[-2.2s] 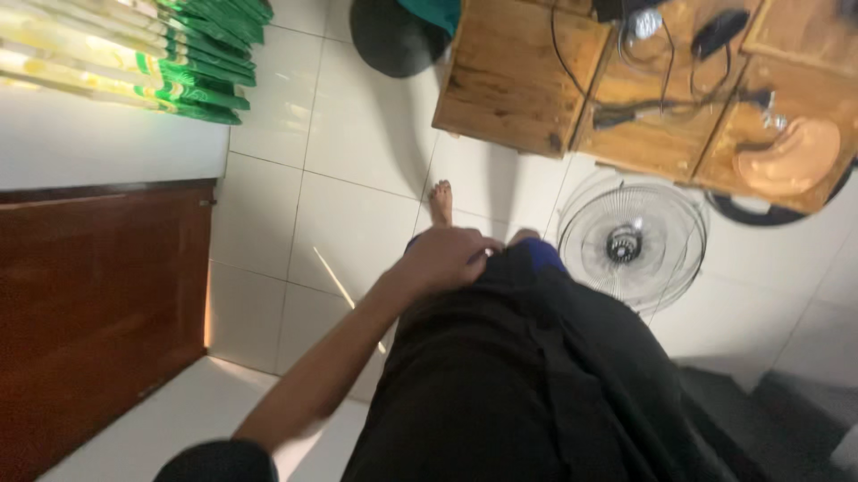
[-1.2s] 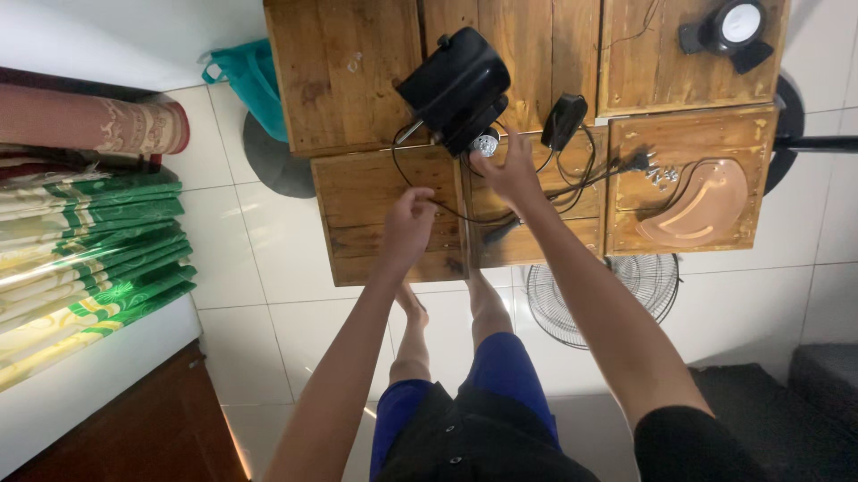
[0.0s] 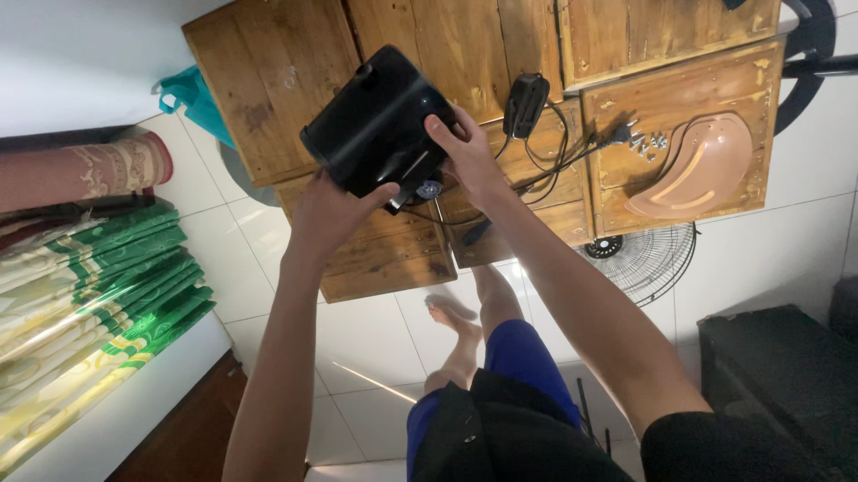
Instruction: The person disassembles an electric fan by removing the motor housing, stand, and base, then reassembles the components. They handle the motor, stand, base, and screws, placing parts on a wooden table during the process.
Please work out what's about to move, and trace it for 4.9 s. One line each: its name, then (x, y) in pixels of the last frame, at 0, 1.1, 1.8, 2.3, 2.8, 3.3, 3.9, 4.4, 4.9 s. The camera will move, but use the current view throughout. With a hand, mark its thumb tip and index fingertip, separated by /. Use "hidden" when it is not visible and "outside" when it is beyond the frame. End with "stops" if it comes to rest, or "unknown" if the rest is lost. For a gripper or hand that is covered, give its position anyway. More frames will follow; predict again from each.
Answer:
black fan motor housing with cord: (379, 127) (372, 275) (435, 248) (466, 188) (466, 134) (463, 125) (482, 97) stops
left hand: (399, 196)/(358, 167) (341, 388)/(338, 345) (431, 356)/(397, 370) (388, 160)/(403, 150) (413, 111)/(440, 115) (405, 108)/(441, 105) (420, 76)/(438, 91) (458, 246)/(457, 231) (502, 319)/(504, 288)
right hand: (436, 120)/(433, 105) (448, 244)/(410, 215) (470, 224)/(445, 212) (524, 157)/(487, 142) (529, 110)/(492, 108) (516, 110)/(501, 111) (522, 106)/(507, 110) (579, 243)/(578, 231) (635, 320)/(632, 304)

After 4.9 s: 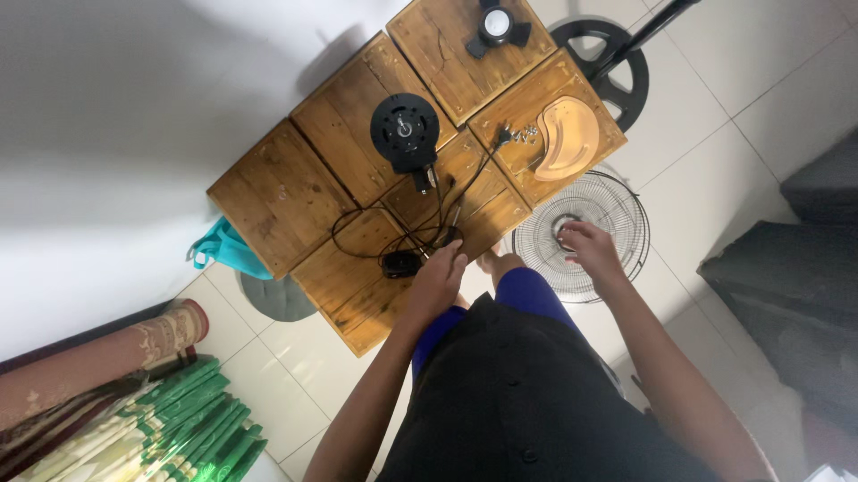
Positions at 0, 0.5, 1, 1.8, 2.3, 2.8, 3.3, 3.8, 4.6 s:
black three-armed blade hub: (497, 28) (497, 28) (492, 28) (495, 34) (481, 32) (390, 119) (384, 129) (397, 125) (403, 126)
white round cap nut: (497, 23) (497, 23) (495, 22) (497, 31) (484, 31) (394, 117) (385, 126) (405, 116) (408, 119)
left hand: (461, 255)/(458, 240) (478, 161)/(468, 155) (474, 182)/(467, 178) (475, 192)/(474, 194) (463, 206)/(461, 205) (442, 246)/(442, 242) (420, 268)/(421, 261) (405, 265)/(407, 258) (397, 252)/(400, 244)
right hand: (568, 231)/(565, 225) (522, 111)/(529, 78) (489, 37)/(492, 18) (493, 48)/(495, 33) (469, 63)/(479, 27) (402, 155)/(387, 119) (398, 158)/(382, 122) (409, 128)/(399, 112) (415, 130)/(409, 110)

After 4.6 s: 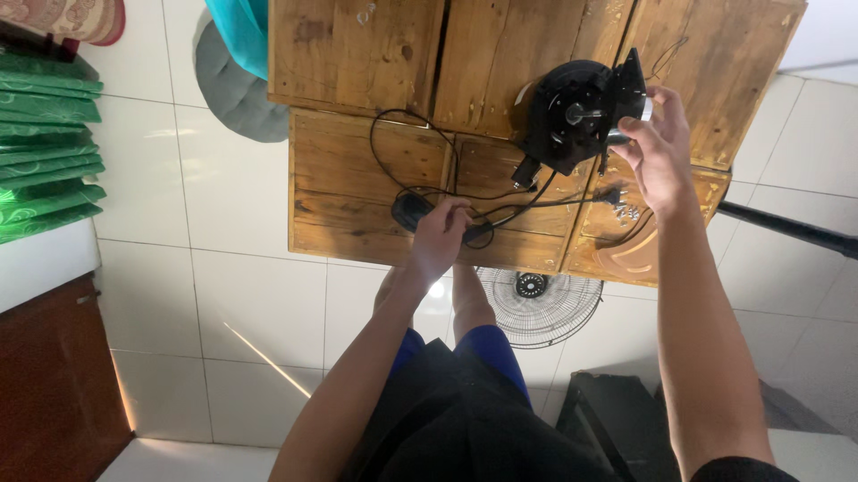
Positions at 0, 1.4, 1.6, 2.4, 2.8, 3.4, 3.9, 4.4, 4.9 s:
black fan motor housing with cord: (568, 115) (568, 115) (568, 115) (568, 115) (568, 115) (568, 115) (568, 115) (568, 115) (579, 90)
black three-armed blade hub: (625, 104) (618, 117) (615, 116) (606, 107) (602, 102) (581, 95) stops
white round cap nut: (645, 108) (624, 119) (619, 119) (694, 145) (673, 175) (676, 174) (692, 175) (669, 143) (676, 134)
left hand: (462, 211)/(468, 203) (461, 200)/(467, 193) (472, 190)/(478, 182) (612, 140)/(621, 82) (610, 137)/(618, 76) (540, 37)/outside (485, 43)/outside (609, 132)/(574, 47) (602, 133)/(571, 50)
right hand: (628, 123)/(641, 91) (592, 152)/(623, 104) (582, 152)/(609, 107) (694, 147)/(704, 137) (672, 179)/(681, 173) (679, 178)/(679, 172) (696, 175)/(694, 172) (660, 148)/(681, 136) (664, 147)/(690, 130)

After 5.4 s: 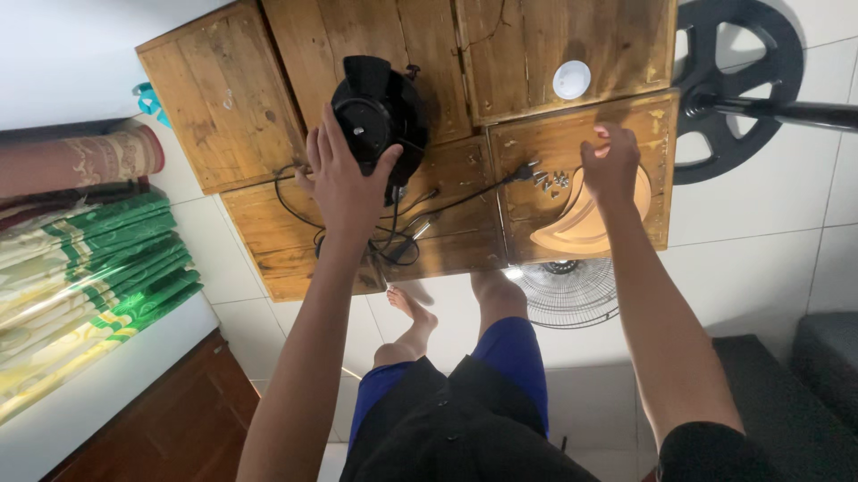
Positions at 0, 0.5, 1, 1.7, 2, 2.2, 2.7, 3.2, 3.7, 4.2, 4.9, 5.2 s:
stack of copper fan blades: (587, 217) (587, 217) (587, 217) (587, 217) (587, 217) (587, 217) (587, 217) (612, 195) (594, 207) (596, 204) (590, 219) (583, 220)
left hand: (398, 151)/(322, 109) (404, 134)/(321, 116) (410, 134)/(327, 113) (411, 140)/(330, 112) (405, 139)/(325, 107) (406, 140)/(325, 105) (503, 199)/(501, 160) (564, 241)/(556, 207) (547, 235)/(552, 234) (547, 233)/(544, 234) (522, 213)/(520, 216) (499, 214)/(501, 215)
right hand: (586, 146)/(596, 128) (580, 165)/(590, 147) (579, 171)/(585, 158) (584, 170)/(583, 166) (581, 172)/(583, 170) (575, 170)/(579, 168) (594, 184)/(597, 184) (638, 217)/(640, 220) (638, 233)/(636, 233) (651, 235)/(647, 235) (575, 142)/(580, 139) (565, 179)/(608, 149)

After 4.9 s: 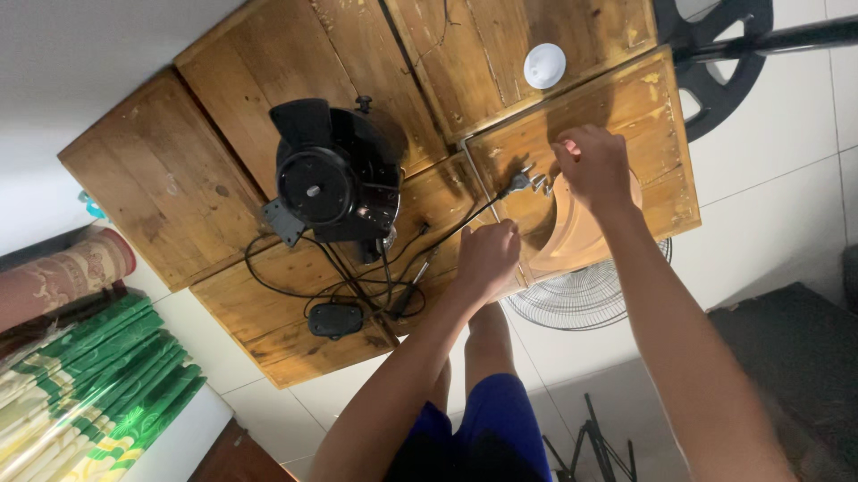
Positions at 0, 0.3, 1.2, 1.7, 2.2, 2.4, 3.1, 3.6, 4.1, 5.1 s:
black three-armed blade hub: (316, 185) (316, 185) (316, 185) (316, 185) (294, 191) (314, 198) (343, 180) (348, 181) (348, 181) (347, 175)
white round cap nut: (544, 66) (544, 66) (544, 66) (520, 64) (272, 210) (278, 236) (312, 213) (318, 217) (298, 236) (302, 224)
stack of copper fan blades: (587, 221) (579, 222) (601, 205) (580, 214) stops
left hand: (514, 235)/(512, 238) (490, 242)/(492, 240) (498, 250)/(503, 248) (469, 268)/(474, 263) (308, 255)/(241, 239) (334, 239)/(255, 203) (355, 229)/(281, 190) stops
right hand: (552, 147)/(557, 143) (551, 187)/(589, 146) (569, 203)/(619, 147) (514, 80)/(520, 39) (288, 228)/(263, 196) (297, 249)/(266, 228) (302, 230)/(348, 202) (309, 218)/(360, 202) (310, 254)/(290, 219) (319, 244)/(293, 209)

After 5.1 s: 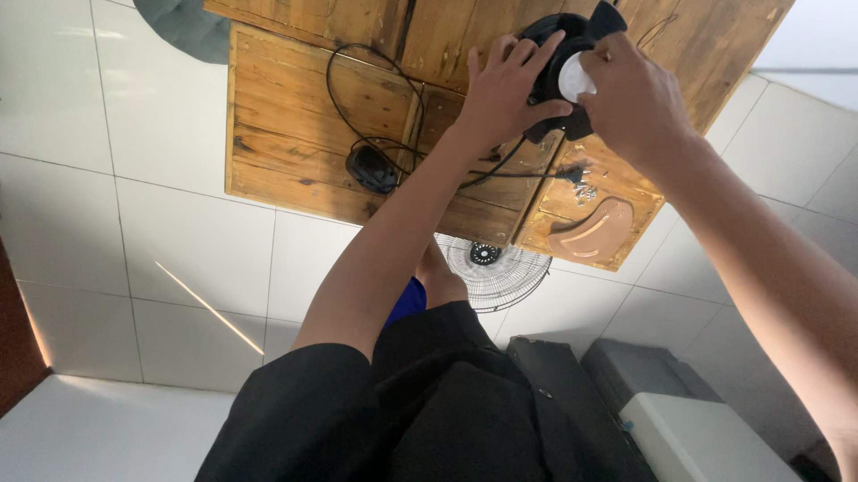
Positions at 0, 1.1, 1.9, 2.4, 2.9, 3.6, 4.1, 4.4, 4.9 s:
black three-armed blade hub: (576, 75) (573, 77) (574, 78) (576, 70) (574, 78) (568, 75) (559, 77) (570, 68) (568, 55)
left hand: (570, 117)/(556, 35) (567, 117)/(557, 33) (566, 115)/(560, 31) (571, 120)/(562, 34) (568, 123)/(563, 35) (567, 124)/(564, 36) (552, 187)/(533, 166) (545, 164)/(527, 176) (558, 108)/(558, 24)
right hand: (576, 103)/(587, 61) (559, 95)/(601, 56) (567, 92)/(593, 54) (573, 89)/(617, 61) (573, 74)/(603, 94) (555, 89)/(607, 69) (564, 72)/(600, 79) (578, 91)/(599, 71) (581, 99)/(578, 54)

